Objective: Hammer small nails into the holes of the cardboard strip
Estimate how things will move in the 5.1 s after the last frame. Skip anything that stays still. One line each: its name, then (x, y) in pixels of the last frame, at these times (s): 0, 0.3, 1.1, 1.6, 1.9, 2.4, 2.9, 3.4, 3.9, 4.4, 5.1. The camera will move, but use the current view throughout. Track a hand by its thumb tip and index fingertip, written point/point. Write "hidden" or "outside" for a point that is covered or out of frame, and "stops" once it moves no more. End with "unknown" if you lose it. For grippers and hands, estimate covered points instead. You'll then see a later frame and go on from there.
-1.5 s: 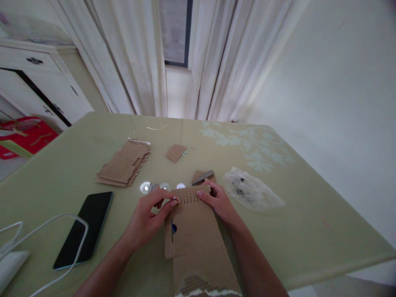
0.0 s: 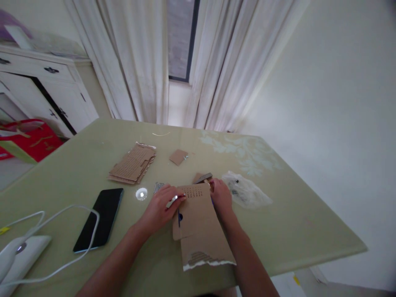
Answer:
wooden-handled hammer: (208, 183) (222, 180) (212, 185) (205, 189) (211, 186) (209, 205) (231, 205) (226, 206) (223, 209) stops
small nail: hidden hidden hidden hidden hidden hidden hidden (160, 186) (165, 178) (184, 193) (185, 194)
left hand: (183, 196)/(184, 199) (183, 196)/(186, 197) (184, 197)/(186, 198) (184, 198)/(187, 200) (184, 199)/(186, 201) (190, 208)/(189, 189) (154, 181)/(154, 183) (160, 185)/(155, 191) (165, 180)/(163, 183) (183, 194)/(183, 195) (183, 194)/(183, 195)
right hand: (210, 185)/(210, 185) (221, 179)/(219, 183) (205, 186)/(202, 185) (201, 190)/(200, 190) (203, 188)/(200, 187) (198, 196)/(197, 197) (224, 174)/(219, 175) (219, 179)/(213, 180) (215, 180)/(209, 181) stops

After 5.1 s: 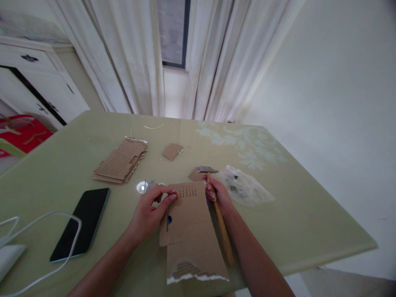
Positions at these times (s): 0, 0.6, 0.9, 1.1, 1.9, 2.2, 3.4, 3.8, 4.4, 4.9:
wooden-handled hammer: (217, 207) (217, 207) (219, 208) (223, 207) (214, 205) (216, 200) (207, 204) (223, 206) (224, 209) (220, 210)
small nail: hidden hidden hidden hidden hidden hidden hidden hidden (143, 189) (175, 194)
left hand: (173, 194)/(174, 194) (174, 194)/(175, 195) (176, 194)/(178, 197) (177, 193)/(179, 196) (177, 194)/(181, 195) (177, 196)/(180, 196) (179, 205)/(180, 188) (161, 183)/(163, 177) (140, 187)/(138, 191) (170, 192)/(171, 193)
right hand: (209, 176)/(203, 177) (209, 176)/(203, 177) (212, 176)/(206, 177) (220, 176)/(214, 178) (195, 191)/(194, 193) (195, 191)/(193, 189) (189, 196)/(187, 197) (213, 173)/(204, 175) (213, 177)/(204, 178) (210, 177)/(201, 179)

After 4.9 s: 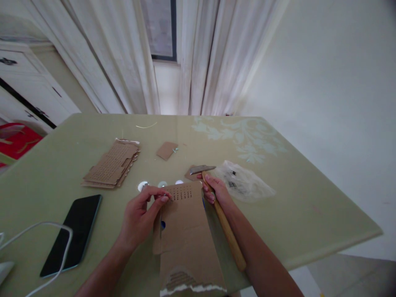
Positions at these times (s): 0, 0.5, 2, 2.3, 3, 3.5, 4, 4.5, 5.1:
wooden-handled hammer: (218, 209) (218, 210) (211, 205) (213, 201) (212, 203) (226, 210) (220, 205) stops
small nail: (170, 196) (172, 198) (176, 197) (178, 194) hidden hidden hidden hidden hidden
small nail: hidden hidden hidden hidden hidden hidden (138, 190) (173, 184) (177, 193)
left hand: (163, 194)/(165, 195) (166, 196)/(169, 196) (175, 197)/(179, 197) (175, 197)/(179, 197) (178, 207)/(177, 189) (142, 181)/(144, 179) (135, 189)/(135, 192) (170, 186)/(169, 188) (174, 193)/(176, 193)
right hand: (205, 176)/(198, 177) (204, 177)/(197, 178) (194, 195)/(191, 196) (193, 193)/(190, 191) (191, 197)/(188, 196) (214, 175)/(206, 174) (214, 173)/(206, 171) (211, 175)/(203, 173) (211, 176)/(204, 174)

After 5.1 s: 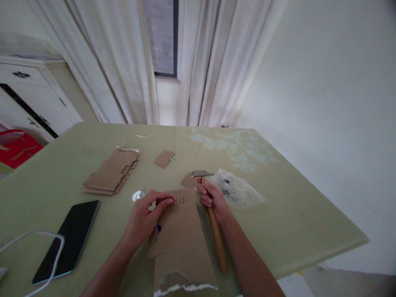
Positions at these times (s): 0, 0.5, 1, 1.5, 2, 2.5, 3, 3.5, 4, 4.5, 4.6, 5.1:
small nail: (149, 200) (149, 200) (149, 200) (149, 200) (149, 200) (149, 200) (149, 200) (149, 200) (149, 200) (152, 191) (155, 184) (177, 200)
left hand: (170, 198)/(172, 199) (171, 199)/(173, 199) (171, 199)/(173, 200) (176, 201)/(178, 203) (176, 201)/(179, 201) (177, 201)/(180, 202) (179, 205)/(180, 190) (180, 209)/(180, 189) (149, 188)/(149, 189) (148, 194)/(149, 195) (152, 190)/(154, 187) (174, 201)/(175, 202)
right hand: (205, 183)/(199, 182) (205, 182)/(199, 181) (205, 182)/(198, 181) (209, 184)/(201, 184) (190, 200)/(186, 203) (192, 199)/(187, 194) (191, 201)/(189, 197) (192, 195)/(189, 199) (207, 180)/(201, 179) (207, 183)/(200, 182) (206, 183)/(199, 183) (204, 184)/(196, 184)

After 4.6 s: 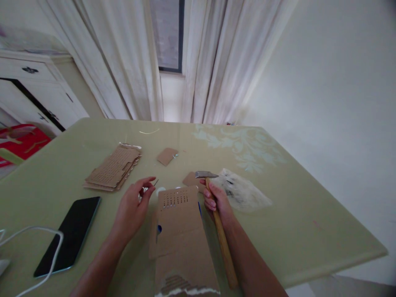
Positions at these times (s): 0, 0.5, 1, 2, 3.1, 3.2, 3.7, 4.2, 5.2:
wooden-handled hammer: (217, 217) (215, 219) (215, 220) (218, 206) (218, 216) (216, 217) (219, 214) (215, 216) (206, 219)
long perforated cardboard strip: (183, 238) (183, 237) (183, 237) (185, 234) (187, 236) (186, 236) (181, 243) (181, 243) (173, 250)
small nail: (156, 182) (178, 200) (178, 200) (182, 200) hidden hidden hidden hidden hidden
small nail: hidden hidden hidden hidden hidden hidden hidden (144, 190) (175, 206)
left hand: (153, 188)/(155, 186) (175, 201)/(176, 202) (175, 201)/(176, 201) (179, 201)/(184, 200) (183, 206)/(183, 186) (182, 207)/(183, 186) (165, 192)/(164, 178) (141, 191)/(139, 195) (173, 206)/(172, 207)
right hand: (209, 183)/(201, 182) (206, 185)/(198, 184) (206, 185)/(197, 184) (199, 195)/(194, 188) (198, 203)/(193, 192) (196, 205)/(192, 195) (207, 178)/(201, 177) (205, 182)/(197, 181) (199, 186)/(195, 187)

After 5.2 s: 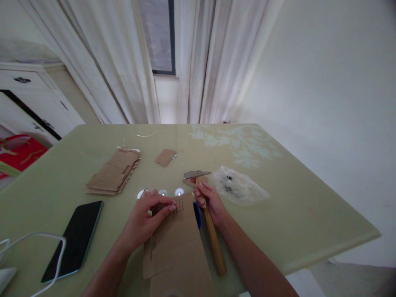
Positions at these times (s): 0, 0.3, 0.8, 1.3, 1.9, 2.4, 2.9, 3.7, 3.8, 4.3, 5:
wooden-handled hammer: (207, 214) (207, 214) (210, 213) (209, 208) (210, 218) (223, 249) (220, 242) (214, 228) (215, 218) (215, 219) (218, 213)
long perforated cardboard strip: (177, 247) (177, 247) (178, 247) (182, 248) (183, 246) (184, 246) (184, 244) (187, 245) (187, 244) (187, 244) (183, 245)
left hand: (174, 204)/(173, 206) (174, 205)/(174, 206) (176, 208)/(177, 211) (179, 209)/(181, 210) (180, 209)/(182, 210) (178, 207)/(181, 208) (179, 206)/(183, 205) (178, 210)/(184, 213) (178, 211)/(184, 213) (183, 225)/(185, 203) (163, 193)/(165, 184)
right hand: (198, 183)/(195, 185) (198, 183)/(195, 184) (201, 182)/(195, 181) (198, 208)/(191, 203) (197, 212)/(192, 207) (205, 202)/(204, 206) unknown

